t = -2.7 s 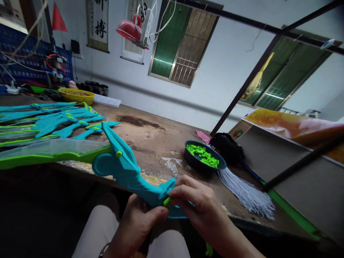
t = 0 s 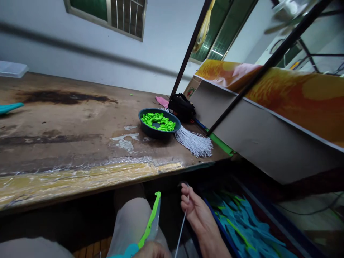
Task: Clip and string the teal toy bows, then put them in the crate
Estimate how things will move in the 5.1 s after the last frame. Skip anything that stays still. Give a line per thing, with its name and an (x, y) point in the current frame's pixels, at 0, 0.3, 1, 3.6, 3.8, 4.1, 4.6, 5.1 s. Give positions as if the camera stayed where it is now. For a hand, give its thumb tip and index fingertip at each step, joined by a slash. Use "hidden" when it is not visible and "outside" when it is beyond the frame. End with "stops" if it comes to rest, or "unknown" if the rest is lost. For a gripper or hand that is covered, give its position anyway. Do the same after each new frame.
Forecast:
teal toy bow with green limbs: (132, 249) (132, 249) (149, 220) outside outside outside outside outside
white bowstring: (182, 226) (186, 220) (162, 237) outside outside outside outside hidden
right hand: (187, 186)/(182, 185) (192, 172)/(186, 169) (166, 191)/(166, 201) unknown

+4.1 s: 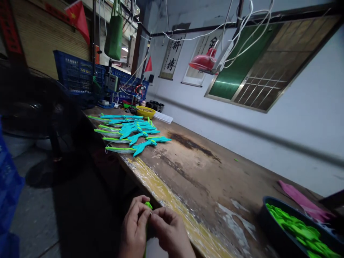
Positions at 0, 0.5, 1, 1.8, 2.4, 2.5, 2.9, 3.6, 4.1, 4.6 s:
teal toy bow with green limbs: (148, 209) (141, 248) (143, 251) (140, 214) (139, 251) (139, 255) (144, 253) outside outside outside
white bowstring: (158, 232) (151, 217) (140, 224) (182, 257) (150, 212) (148, 221) hidden hidden hidden hidden
left hand: (148, 208)/(150, 216) (142, 210)/(143, 213) (132, 216)/(133, 220) (140, 211)/(142, 212) (148, 214)/(148, 222) (147, 216)/(146, 224) (151, 221)/(150, 235) (147, 219)/(147, 232) (148, 222)/(146, 230) (151, 224)/(148, 234)
right hand: (148, 210)/(149, 218) (157, 214)/(154, 223) (145, 220)/(142, 232) (143, 223)/(138, 221) (157, 208)/(154, 215) (154, 216)/(150, 224) (148, 222)/(154, 227) (148, 222)/(148, 233) (153, 224)/(150, 238) (154, 227)/(153, 233)

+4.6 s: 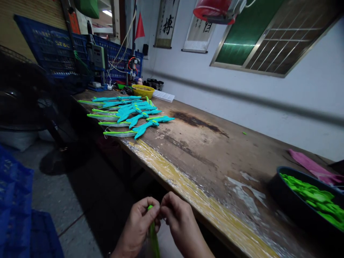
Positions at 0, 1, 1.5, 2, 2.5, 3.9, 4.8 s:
teal toy bow with green limbs: (154, 242) outside outside outside outside outside outside
right hand: (164, 207)/(163, 214) (160, 206)/(159, 215) (160, 207)/(160, 218) (161, 207)/(160, 216) (159, 208)/(160, 219) (157, 208)/(159, 217) (165, 210)/(164, 220)

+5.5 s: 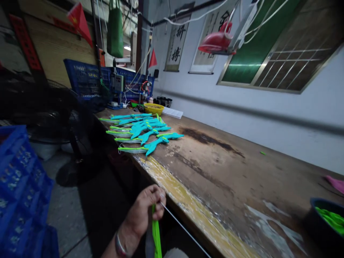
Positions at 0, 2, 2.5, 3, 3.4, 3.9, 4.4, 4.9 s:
teal toy bow with green limbs: (156, 242) outside (177, 144) (187, 177) (191, 195) (200, 242) (206, 247) (213, 251)
left hand: (162, 192)/(160, 197) outside (209, 114)/(210, 106) (198, 155)/(197, 153) (193, 161)/(187, 166) (192, 198)/(186, 201) (190, 206)/(190, 211) (192, 213)/(192, 209)

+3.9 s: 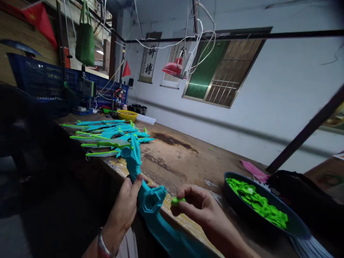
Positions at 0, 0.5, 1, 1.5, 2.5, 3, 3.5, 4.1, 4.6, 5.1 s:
teal toy bow with green limbs: (149, 201) (154, 205) (158, 205) (157, 206) (164, 207) (144, 207) (168, 244) (163, 237) (174, 237) (180, 241)
green plastic clip: (177, 201) (168, 202) (167, 206) (163, 209) (171, 212) hidden hidden hidden hidden hidden
green plastic clip: hidden hidden hidden hidden hidden hidden hidden hidden (228, 192) outside
left hand: (145, 174)/(144, 180) (145, 181)/(147, 187) (145, 185)/(149, 185) (144, 185)/(148, 185) (169, 217)/(159, 196) unknown
right hand: (175, 202)/(177, 200) (170, 203)/(172, 204) (172, 205)/(171, 208) (170, 206)/(168, 207) (175, 215)/(174, 197) (179, 228)/(181, 222) (235, 193)/(237, 195) (248, 198)/(252, 201) (228, 189)/(229, 191) (195, 253)/(192, 257)

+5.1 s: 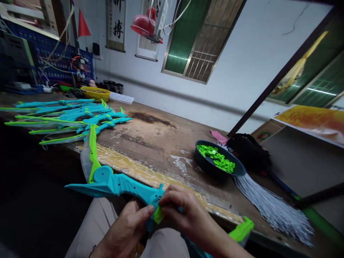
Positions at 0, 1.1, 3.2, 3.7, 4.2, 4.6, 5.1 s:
teal toy bow with green limbs: (152, 201) (156, 202) (133, 252) (133, 252) (133, 252) outside outside
green plastic clip: (158, 214) (160, 212) (137, 251) (137, 251) hidden hidden hidden
white bowstring: hidden hidden hidden (224, 257) outside outside outside
left hand: (156, 202)/(164, 191) (162, 215)/(163, 193) unknown
right hand: (163, 206)/(160, 211) (158, 213)/(162, 190) (264, 193)/(266, 197) unknown

